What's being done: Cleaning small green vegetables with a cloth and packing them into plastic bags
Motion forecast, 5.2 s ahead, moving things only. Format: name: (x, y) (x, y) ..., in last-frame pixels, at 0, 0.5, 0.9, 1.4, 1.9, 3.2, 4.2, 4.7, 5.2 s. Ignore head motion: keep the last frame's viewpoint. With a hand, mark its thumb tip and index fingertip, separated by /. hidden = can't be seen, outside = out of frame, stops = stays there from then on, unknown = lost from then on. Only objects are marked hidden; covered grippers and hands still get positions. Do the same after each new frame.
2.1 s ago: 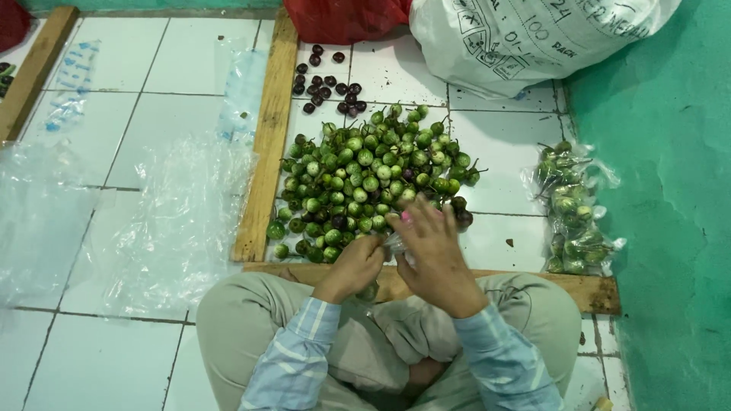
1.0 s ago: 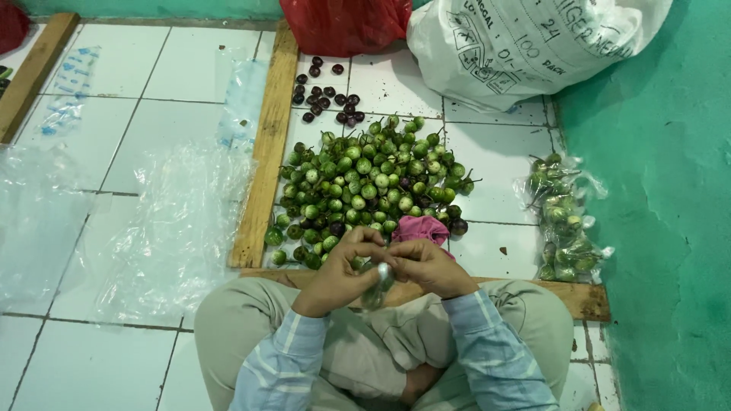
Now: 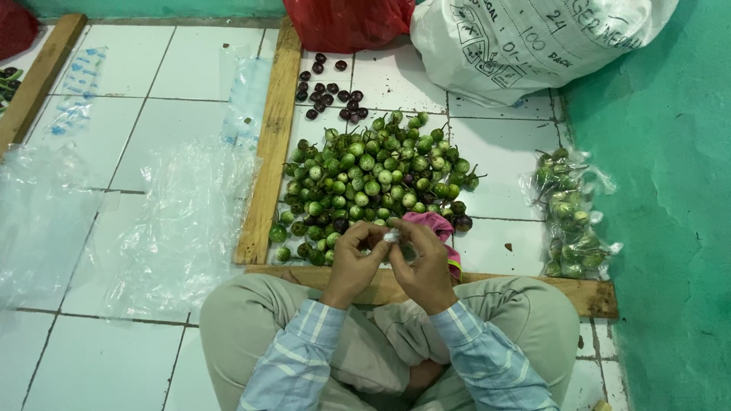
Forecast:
small clear plastic bag of green vegetables: (387, 251) (386, 256) (381, 259) (381, 255) (417, 242) (604, 238) (590, 223) stops
pink cloth with yellow trim: (432, 231) (432, 231) (432, 231) (432, 231) (432, 231) (432, 231) (457, 242) (388, 235) (468, 194)
left hand: (388, 241)/(390, 232) (393, 235)/(392, 235) (377, 230)/(380, 235) (380, 221)/(384, 234) (399, 229)/(396, 243) (595, 241)/(602, 217) (380, 294)/(376, 278) (373, 274)/(367, 260) (396, 244)/(392, 234)
right hand: (394, 243)/(391, 222) (396, 237)/(395, 229) (386, 238)/(383, 232) (383, 242)/(382, 223) (420, 224)/(417, 218) (599, 244)/(603, 244) (388, 243)/(423, 217) (413, 223)/(413, 214) (458, 196)/(455, 195)

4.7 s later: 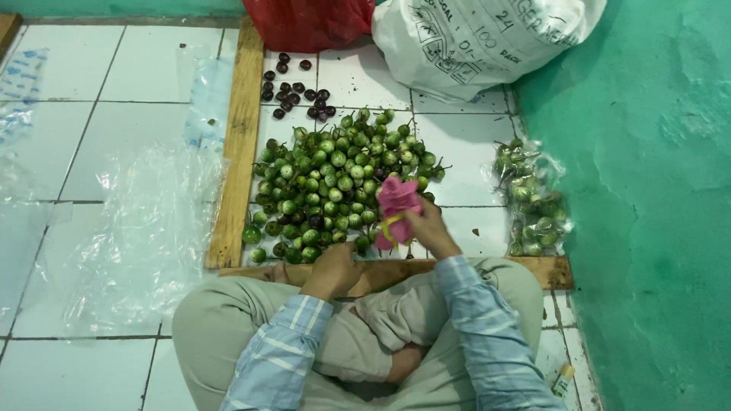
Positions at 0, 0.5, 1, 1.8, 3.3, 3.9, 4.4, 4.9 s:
pink cloth with yellow trim: (396, 210) (424, 192) (438, 187) (400, 204) (404, 206) (403, 206) (416, 204) (404, 206)
left hand: (362, 265)/(354, 253) (381, 235)/(376, 226) (404, 233)/(398, 225) (404, 233)/(389, 180) (386, 210)/(391, 212) (384, 203)/(386, 223) (390, 206)/(397, 226) (387, 211)/(386, 200)
right hand: (397, 213)/(396, 205) (437, 185)/(434, 184) (471, 160)/(446, 163) (408, 200)/(404, 221) (405, 202)/(398, 211) (400, 196)/(394, 212) (421, 197)/(413, 217) (401, 193)/(384, 201)

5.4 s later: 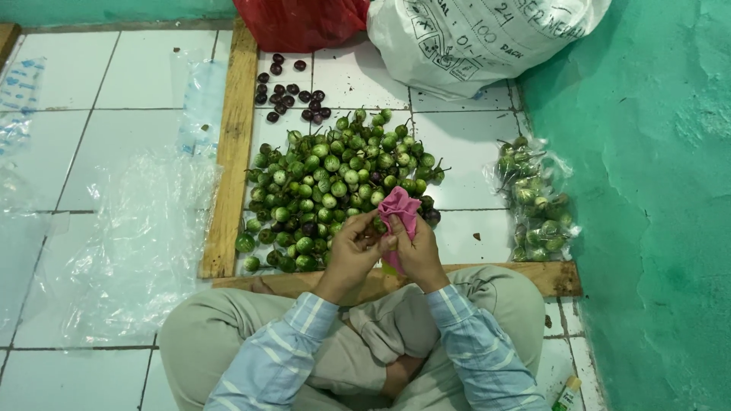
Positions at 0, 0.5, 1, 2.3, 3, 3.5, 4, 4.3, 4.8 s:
pink cloth with yellow trim: (399, 218) (395, 223) (398, 224) (392, 224) (378, 239) (386, 232) (388, 231) (398, 226) (398, 225)
left hand: (393, 238)/(379, 210) (384, 230)/(377, 212) (385, 227)/(382, 217) (381, 233)/(388, 237) (362, 218)/(368, 213) (362, 214)/(367, 212) (367, 215)/(370, 220) (377, 221)/(381, 227) (383, 224)/(379, 221)
right hand: (397, 220)/(391, 229) (387, 213)/(380, 229) (389, 213)/(384, 231) (383, 225)/(381, 222) (369, 229)/(362, 230) (376, 222)/(374, 238) (378, 222)/(377, 237) (389, 209)/(383, 227) (394, 218)/(388, 233)

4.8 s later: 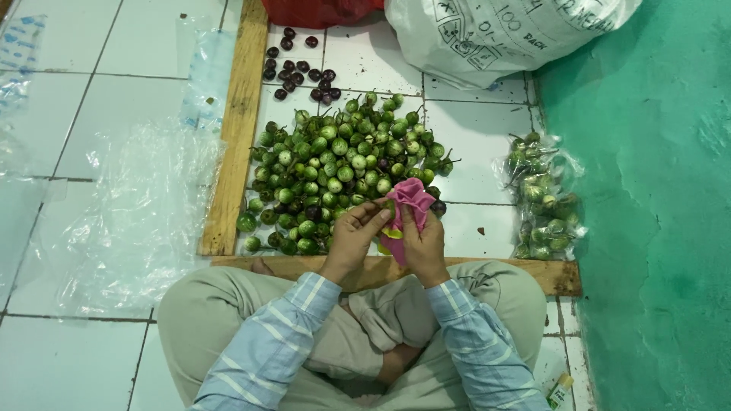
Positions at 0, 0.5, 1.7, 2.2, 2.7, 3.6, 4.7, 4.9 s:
pink cloth with yellow trim: (408, 212) (403, 213) (425, 223) (423, 229) (415, 228) (395, 214) stops
small round green eggplant: (389, 211) (383, 218) (350, 283) stops
small round green eggplant: hidden hidden hidden hidden (363, 215) (379, 217) hidden hidden
left hand: (391, 211)/(387, 208) (388, 207)/(385, 209) (343, 268)/(334, 264) (348, 243)/(348, 243) (344, 201)/(349, 203) (384, 213)/(383, 200) stops
right hand: (404, 205)/(397, 221) (398, 212)/(395, 216) (422, 216)/(424, 220) (425, 218)/(421, 221) (418, 210)/(396, 221) (395, 207)/(385, 226) (390, 200)/(374, 215) (391, 205)/(379, 217)

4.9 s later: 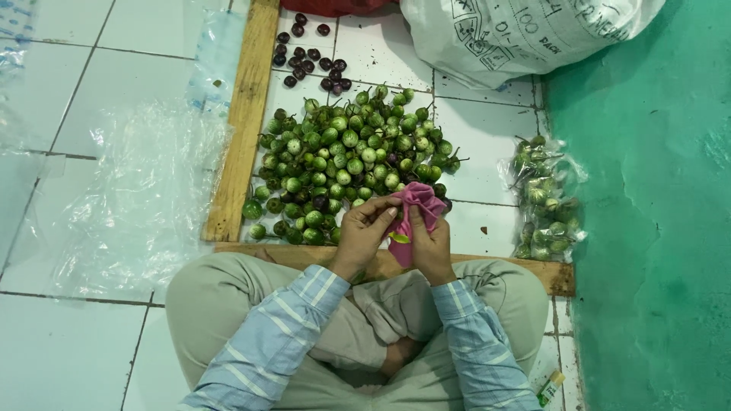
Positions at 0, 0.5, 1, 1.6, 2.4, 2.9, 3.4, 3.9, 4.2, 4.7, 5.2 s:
pink cloth with yellow trim: (415, 213) (411, 218) (414, 218) (417, 221) (423, 217) (424, 216) (421, 214) (416, 214) (439, 211) (456, 210) (453, 209)
left hand: (399, 210)/(401, 200) (388, 205)/(391, 201) (400, 221)/(393, 193) (408, 224)/(407, 203) (403, 215)/(403, 203) (396, 217)/(398, 203) (398, 216)/(398, 200) (390, 202)/(391, 197) (352, 246)/(352, 242) (345, 258)/(340, 260) (347, 243)/(341, 246)
right hand: (410, 202)/(398, 213) (401, 212)/(396, 218) (401, 211)/(392, 217) (418, 207)/(401, 198) (423, 205)/(410, 198) (416, 206)/(407, 197) (413, 208)/(408, 196) (411, 204)/(406, 202) (440, 199)/(438, 206) (460, 201)/(460, 207) (453, 200)/(452, 208)

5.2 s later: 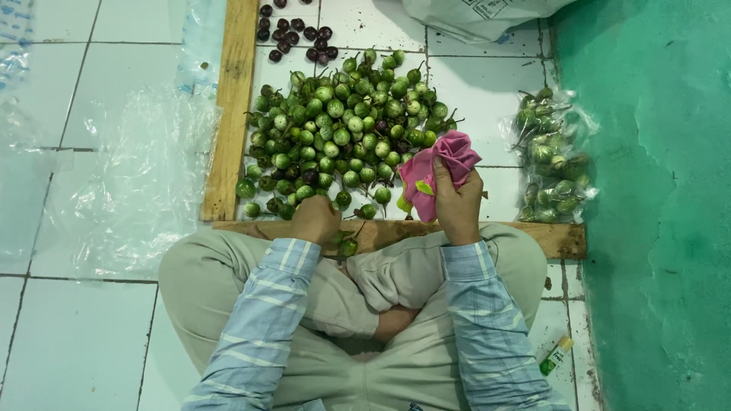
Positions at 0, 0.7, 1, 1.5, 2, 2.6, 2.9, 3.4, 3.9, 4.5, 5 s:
pink cloth with yellow trim: (437, 171) (429, 174) (425, 173) (422, 175) (414, 177) (422, 170) (420, 173) (408, 177) stops
small round green eggplant: hidden hidden hidden (369, 159) (391, 183) (385, 187) (388, 173) (390, 176) hidden hidden (389, 179)
left hand: (338, 215)/(333, 218) (373, 206)/(371, 206) (371, 208)/(368, 208) (365, 165)/(365, 151) (398, 188)/(394, 166) (388, 191)/(396, 176) (386, 173)/(390, 160) (388, 170)/(387, 158) (386, 169)/(386, 168) (383, 170)/(383, 168) (390, 171)/(392, 168)
right hand: (437, 162)/(436, 171) (426, 162)/(425, 165) (425, 165)/(422, 168) (440, 148)/(424, 151) (397, 173)/(399, 168) (418, 155)/(418, 157) (440, 145)/(414, 150) (391, 174)/(390, 165) (396, 165)/(379, 170) (394, 167)/(383, 165) (404, 163)/(393, 166)

